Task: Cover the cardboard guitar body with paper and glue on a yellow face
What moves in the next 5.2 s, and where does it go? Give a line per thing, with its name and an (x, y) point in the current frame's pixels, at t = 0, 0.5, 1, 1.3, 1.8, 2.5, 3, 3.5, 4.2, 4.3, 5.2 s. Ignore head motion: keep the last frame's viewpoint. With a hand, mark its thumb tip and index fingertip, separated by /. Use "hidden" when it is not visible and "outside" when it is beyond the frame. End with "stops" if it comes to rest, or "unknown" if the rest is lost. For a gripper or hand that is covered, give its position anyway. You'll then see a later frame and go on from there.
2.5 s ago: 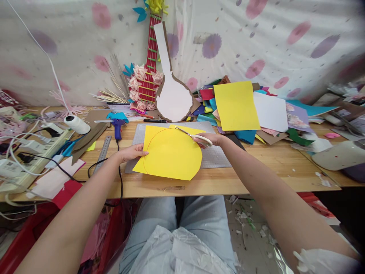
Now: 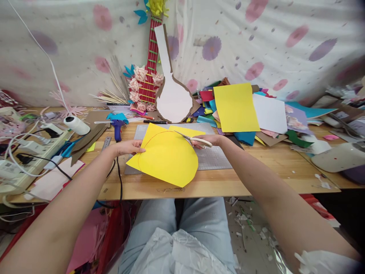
yellow paper with round outline: (167, 156) (169, 156) (169, 157) (169, 157) (168, 158) (167, 159) (167, 160) (163, 153) (163, 146) (163, 145) (162, 141)
white-handled scissors: (193, 139) (194, 138) (192, 138) (192, 138) (193, 138) (193, 138) (193, 139) (193, 140) (185, 127) (186, 128) (194, 139)
left hand: (147, 153)/(152, 149) (148, 153)/(153, 150) (149, 154)/(154, 150) (150, 154)/(154, 150) (147, 154)/(153, 151) (147, 154)/(153, 151) (147, 153)/(153, 151) (149, 145)/(152, 142) (147, 126)/(143, 117) (143, 128)/(134, 122) (147, 140)/(143, 137)
right hand: (191, 144)/(196, 146) (191, 142)/(196, 146) (191, 142)/(196, 146) (191, 141)/(196, 146) (191, 143)/(197, 144) (193, 144)/(198, 144) (192, 145)/(197, 146) (191, 146)/(197, 147) (175, 133)/(179, 129) unknown

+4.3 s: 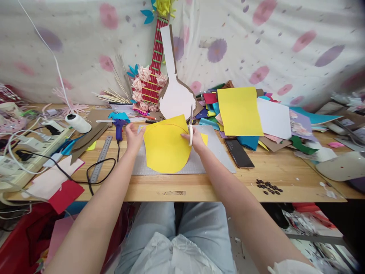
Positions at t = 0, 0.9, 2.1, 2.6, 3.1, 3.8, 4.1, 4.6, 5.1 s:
white-handled scissors: (189, 130) (197, 141) (195, 140) (195, 141) (196, 142) (196, 142) (198, 143) (198, 143) (195, 142)
left hand: (145, 129)/(136, 122) (149, 141)/(145, 138) (151, 145)/(147, 141) (151, 146)/(147, 142) (152, 146)/(149, 142) (152, 147)/(150, 142) stops

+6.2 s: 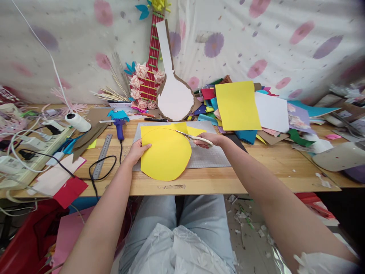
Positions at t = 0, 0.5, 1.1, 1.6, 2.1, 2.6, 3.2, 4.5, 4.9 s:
left hand: (154, 145)/(152, 141) (155, 145)/(154, 140) (155, 146)/(154, 141) (154, 146)/(154, 141) (155, 144)/(155, 141) (158, 144)/(158, 140) (158, 144)/(158, 141) (160, 145)/(162, 142) (161, 145)/(162, 141)

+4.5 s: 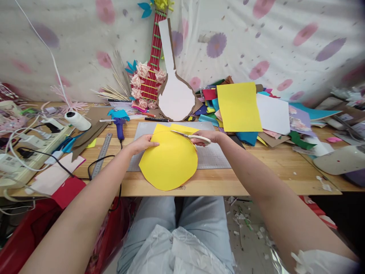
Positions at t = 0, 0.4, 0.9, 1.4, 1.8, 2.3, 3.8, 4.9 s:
yellow paper with round outline: (168, 159) (167, 159) (166, 158) (167, 160) (167, 160) (167, 161) (166, 165) (166, 167)
left hand: (161, 146)/(163, 142) (161, 145)/(163, 141) (161, 143)/(162, 142) (164, 143)/(164, 142) (164, 143)/(164, 142) (165, 143)/(165, 143) (168, 145)/(169, 145) (170, 147)/(170, 147)

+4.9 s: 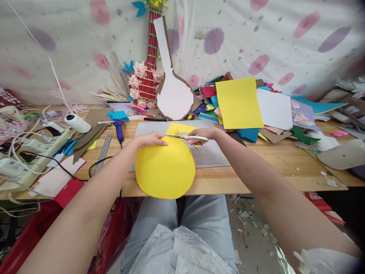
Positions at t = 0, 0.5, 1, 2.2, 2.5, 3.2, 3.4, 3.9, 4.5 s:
yellow paper with round outline: (165, 167) (165, 165) (155, 151) (155, 145) (158, 146) (154, 138) (168, 134) (184, 122) (201, 108)
white-handled scissors: (188, 138) (189, 137) (206, 130) (215, 134) (215, 134) (215, 134) (215, 134) (215, 134) hidden
white-covered cardboard guitar body: (174, 94) (174, 94) (174, 94) (174, 94) (174, 94) (174, 94) (174, 94) (174, 90) (159, 94)
yellow paper offcut strip: (188, 129) (188, 129) (188, 129) (193, 124) (190, 125) (202, 127) stops
pointed yellow paper offcut: hidden (187, 139) (187, 139) (183, 123) (182, 125) (179, 123) (192, 136) stops
left hand: (169, 146)/(169, 147) (169, 146)/(168, 146) (150, 136)/(149, 135) (140, 139)/(142, 133) (144, 139)/(138, 128) (138, 136)/(135, 131) (154, 124)/(153, 121) (162, 100)/(160, 97) (154, 108)/(150, 106)
right hand: (186, 145)/(193, 143) (187, 143)/(195, 141) (207, 134)/(210, 133) (189, 131)/(190, 125) (193, 130)/(190, 129) (183, 127)/(184, 126) (185, 126)/(185, 125) (201, 123)/(201, 122) (216, 119)/(217, 118)

